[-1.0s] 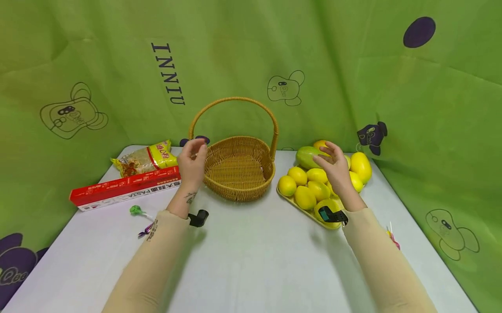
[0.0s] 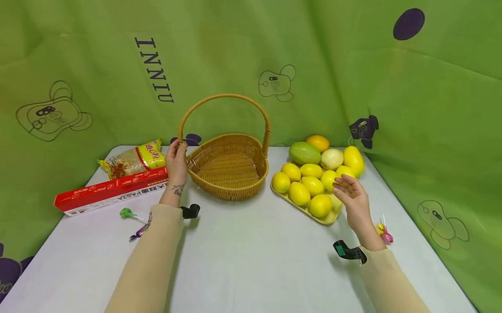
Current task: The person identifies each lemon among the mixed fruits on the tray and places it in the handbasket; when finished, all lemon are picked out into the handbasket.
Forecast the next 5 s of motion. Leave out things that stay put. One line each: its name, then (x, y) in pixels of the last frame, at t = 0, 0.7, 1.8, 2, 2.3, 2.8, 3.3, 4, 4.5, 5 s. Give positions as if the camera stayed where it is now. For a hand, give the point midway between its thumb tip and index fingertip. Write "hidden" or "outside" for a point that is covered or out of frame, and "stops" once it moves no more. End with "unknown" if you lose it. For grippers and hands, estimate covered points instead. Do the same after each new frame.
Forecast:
yellow lemon: (320, 206) (320, 206) (323, 201) (323, 193) (303, 177) (240, 169) (216, 180) (236, 158) stops
left hand: (181, 141) (177, 149) stops
right hand: (339, 183) (329, 192) (322, 199) (320, 191) (300, 175) (238, 166) (216, 161) (321, 155) (357, 163) (354, 171)

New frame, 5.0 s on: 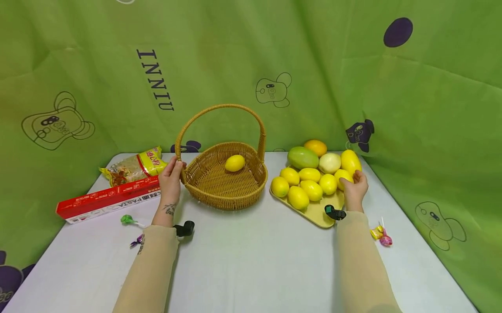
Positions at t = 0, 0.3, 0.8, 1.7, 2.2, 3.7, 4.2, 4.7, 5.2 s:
yellow lemon: (343, 179) (343, 179) (348, 178) (282, 166) (235, 179) (219, 183) stops
right hand: (351, 174) (349, 176) (353, 173) (283, 162) (238, 170) (303, 185) (297, 190) (294, 193) (297, 190)

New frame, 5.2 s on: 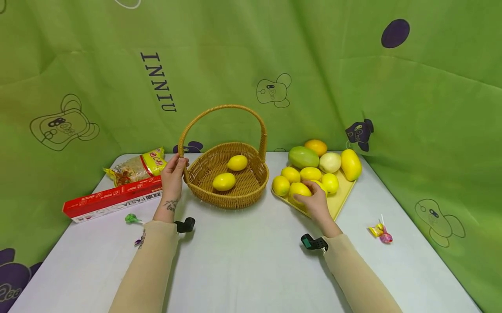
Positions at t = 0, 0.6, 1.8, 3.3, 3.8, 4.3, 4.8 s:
yellow lemon: (300, 194) (274, 179) (233, 191) stops
yellow lemon: (319, 189) (319, 189) (319, 189) (319, 189) (313, 192) (309, 192) (308, 179)
right hand: (298, 189) (273, 175) (241, 171) (316, 180) (314, 183) (309, 187) (309, 173)

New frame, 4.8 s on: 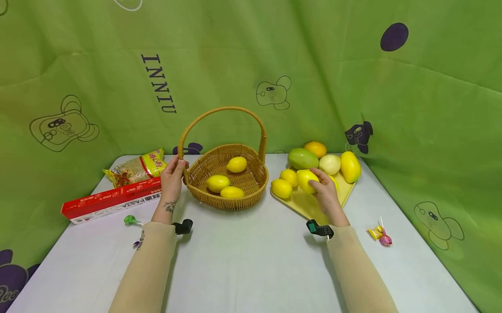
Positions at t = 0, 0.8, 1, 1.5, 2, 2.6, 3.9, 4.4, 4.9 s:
yellow lemon: (307, 181) (246, 178) (235, 183) (226, 185) (217, 185) stops
right hand: (309, 175) (244, 174) (232, 180) (220, 182) (218, 177) (258, 165) (332, 176) (330, 179) (334, 168)

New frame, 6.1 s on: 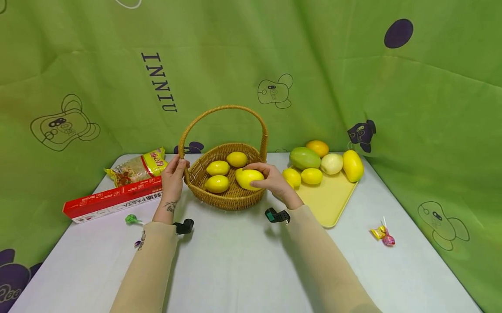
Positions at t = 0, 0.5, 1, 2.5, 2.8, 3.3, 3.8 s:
yellow lemon: (251, 180) (246, 191) stops
yellow lemon: (311, 177) (311, 177) (311, 177) (314, 176) (313, 180) (313, 177) (298, 169)
right hand: (246, 176) (252, 172) (283, 166) (315, 174) (312, 176) (312, 172) (296, 165)

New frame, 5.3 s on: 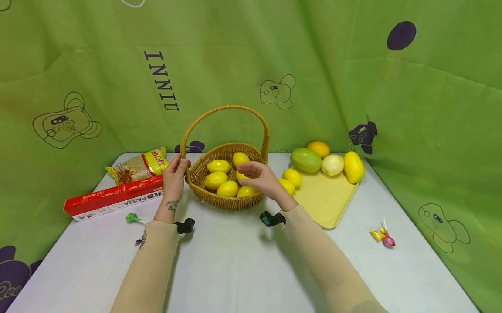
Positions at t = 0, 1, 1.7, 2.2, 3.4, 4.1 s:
yellow lemon: (287, 187) (287, 187) (283, 188) (286, 180) (239, 165) (235, 174)
right hand: (239, 175) (283, 177) (280, 185) (284, 177) (235, 162) (249, 160)

